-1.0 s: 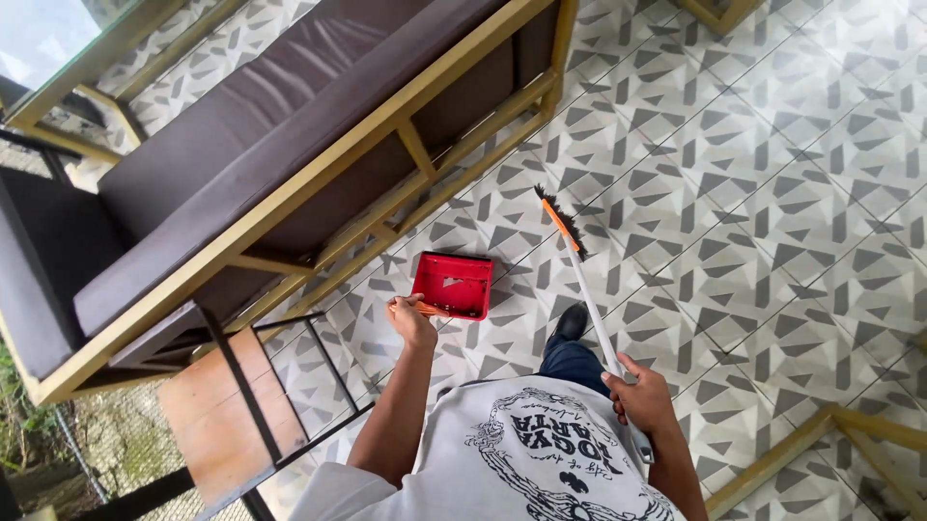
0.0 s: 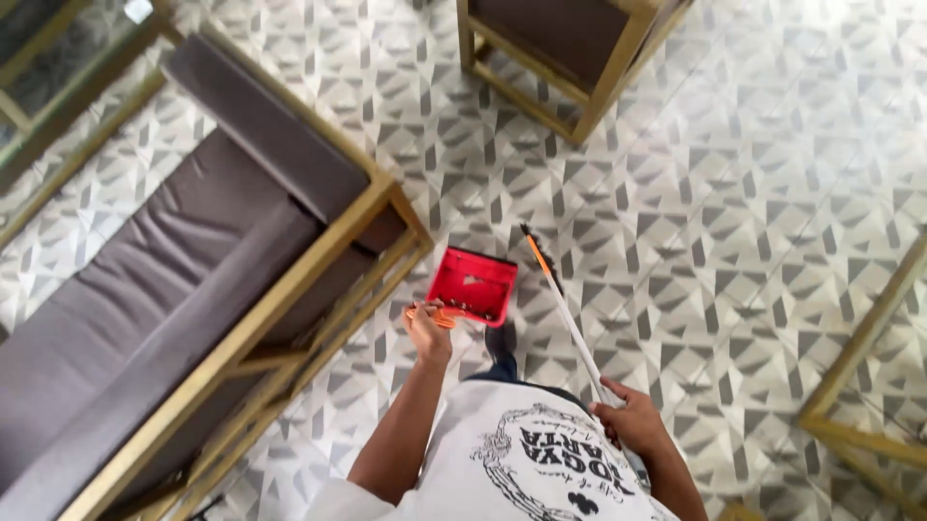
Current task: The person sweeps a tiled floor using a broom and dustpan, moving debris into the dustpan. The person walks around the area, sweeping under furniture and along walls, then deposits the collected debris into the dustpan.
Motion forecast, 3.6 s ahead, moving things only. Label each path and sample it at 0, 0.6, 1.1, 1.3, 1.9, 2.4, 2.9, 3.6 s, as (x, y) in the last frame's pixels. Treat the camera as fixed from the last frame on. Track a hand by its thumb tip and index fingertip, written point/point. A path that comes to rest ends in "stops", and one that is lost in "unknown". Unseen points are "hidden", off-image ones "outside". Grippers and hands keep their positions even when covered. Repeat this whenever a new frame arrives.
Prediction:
red dustpan with orange handle: (472, 287) (484, 114) (426, 4) outside (396, 10) (490, 102) (560, 285) (492, 434)
orange broom with white handle: (568, 318) (563, 134) (506, 2) outside outside outside (559, 165) (472, 269)
left hand: (424, 308)/(424, 313) (433, 138)/(426, 136) (382, 45)/(385, 44) (367, 33)/(366, 32) (422, 32)/(411, 33) (516, 128)/(510, 132) (605, 313)/(602, 324) (562, 469)/(559, 487)
right hand: (593, 410)/(606, 386) (586, 182)/(593, 172) (549, 20)/(550, 20) outside outside outside (604, 111)/(571, 122) (538, 252)/(533, 251)

